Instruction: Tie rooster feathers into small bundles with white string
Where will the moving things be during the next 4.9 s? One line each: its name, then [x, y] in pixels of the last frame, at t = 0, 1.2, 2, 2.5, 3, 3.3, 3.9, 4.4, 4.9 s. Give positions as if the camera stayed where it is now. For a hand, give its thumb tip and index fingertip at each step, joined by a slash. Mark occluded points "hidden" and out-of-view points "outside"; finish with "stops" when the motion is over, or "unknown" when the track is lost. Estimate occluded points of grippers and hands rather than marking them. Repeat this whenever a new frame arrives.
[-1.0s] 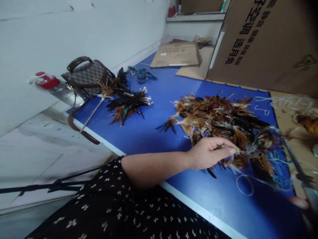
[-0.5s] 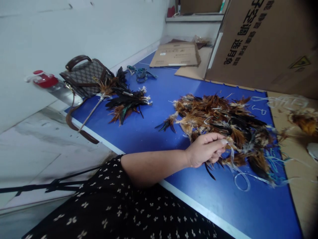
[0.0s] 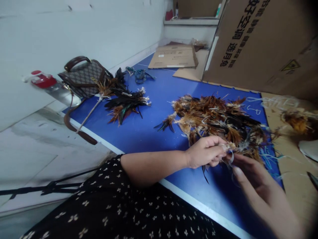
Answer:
small brown feather bundle: [223, 154] [225, 163] [220, 151] [224, 157] [221, 152] [219, 153] [225, 153] [221, 155] [219, 151]
left hand: [237, 149]/[226, 148] [218, 168]/[218, 168] [224, 148]/[221, 151] [217, 163]/[217, 164] [224, 149]/[222, 151] [221, 148]/[220, 150] [229, 151]/[227, 155] [226, 150]/[223, 152] [222, 147]/[221, 150]

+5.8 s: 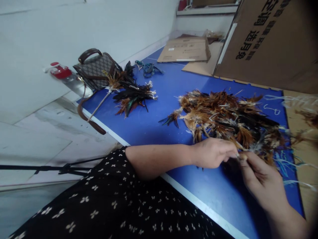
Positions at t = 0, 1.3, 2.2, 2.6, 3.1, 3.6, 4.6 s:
small brown feather bundle: [234, 159] [224, 155] [226, 157] [228, 159] [233, 166] [229, 169] [232, 169]
white string: hidden hidden [231, 142] [231, 142] [240, 149] [240, 152] [236, 151]
left hand: [230, 156]/[231, 162] [233, 145]/[229, 151] [244, 152]/[228, 147] [246, 152]/[230, 148] [241, 153]/[236, 152] [239, 161]/[233, 155] [247, 165]/[233, 159]
right hand: [235, 159]/[235, 167] [226, 159]/[225, 162] [245, 152]/[244, 149] [234, 150]/[236, 150] [234, 153]/[234, 156] [242, 159]/[244, 160] [236, 159]/[235, 158]

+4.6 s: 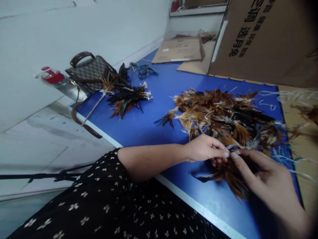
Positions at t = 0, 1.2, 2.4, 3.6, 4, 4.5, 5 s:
small brown feather bundle: [229, 167] [222, 165] [225, 159] [215, 155] [217, 162] [219, 168] [222, 164]
white string: [233, 149] [233, 154] [233, 147] [226, 144] [232, 150] [230, 154] [229, 154]
left hand: [244, 163]/[229, 157] [230, 155]/[232, 157] [230, 148]/[222, 145] [235, 142]/[220, 139] [234, 154]/[225, 148] [231, 164]/[225, 157] [233, 158]/[221, 149]
right hand: [232, 158]/[232, 157] [231, 155]/[230, 153] [239, 152]/[240, 151] [230, 158]/[228, 146] [234, 159]/[240, 142] [232, 161]/[231, 144] [233, 160]/[232, 161]

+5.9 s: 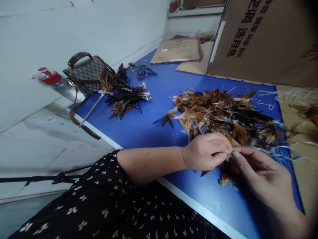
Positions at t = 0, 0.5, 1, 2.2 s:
left hand: [229, 155]/[227, 158] [234, 158]/[227, 159] [226, 149]/[218, 148] [232, 153]/[222, 149]
right hand: [229, 156]/[230, 151] [233, 156]/[232, 155] [238, 151]/[240, 150] unknown

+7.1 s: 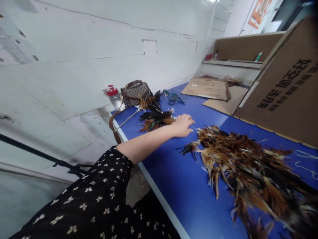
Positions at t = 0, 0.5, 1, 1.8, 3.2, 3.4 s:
brown and black feather bunch: hidden [237, 143] [253, 135] [279, 224] [259, 223] [259, 227]
left hand: [191, 130]/[194, 124] [236, 147]/[239, 142] [265, 136]/[252, 133] [285, 226]/[299, 221] [265, 217]/[248, 222] [268, 232]/[252, 224]

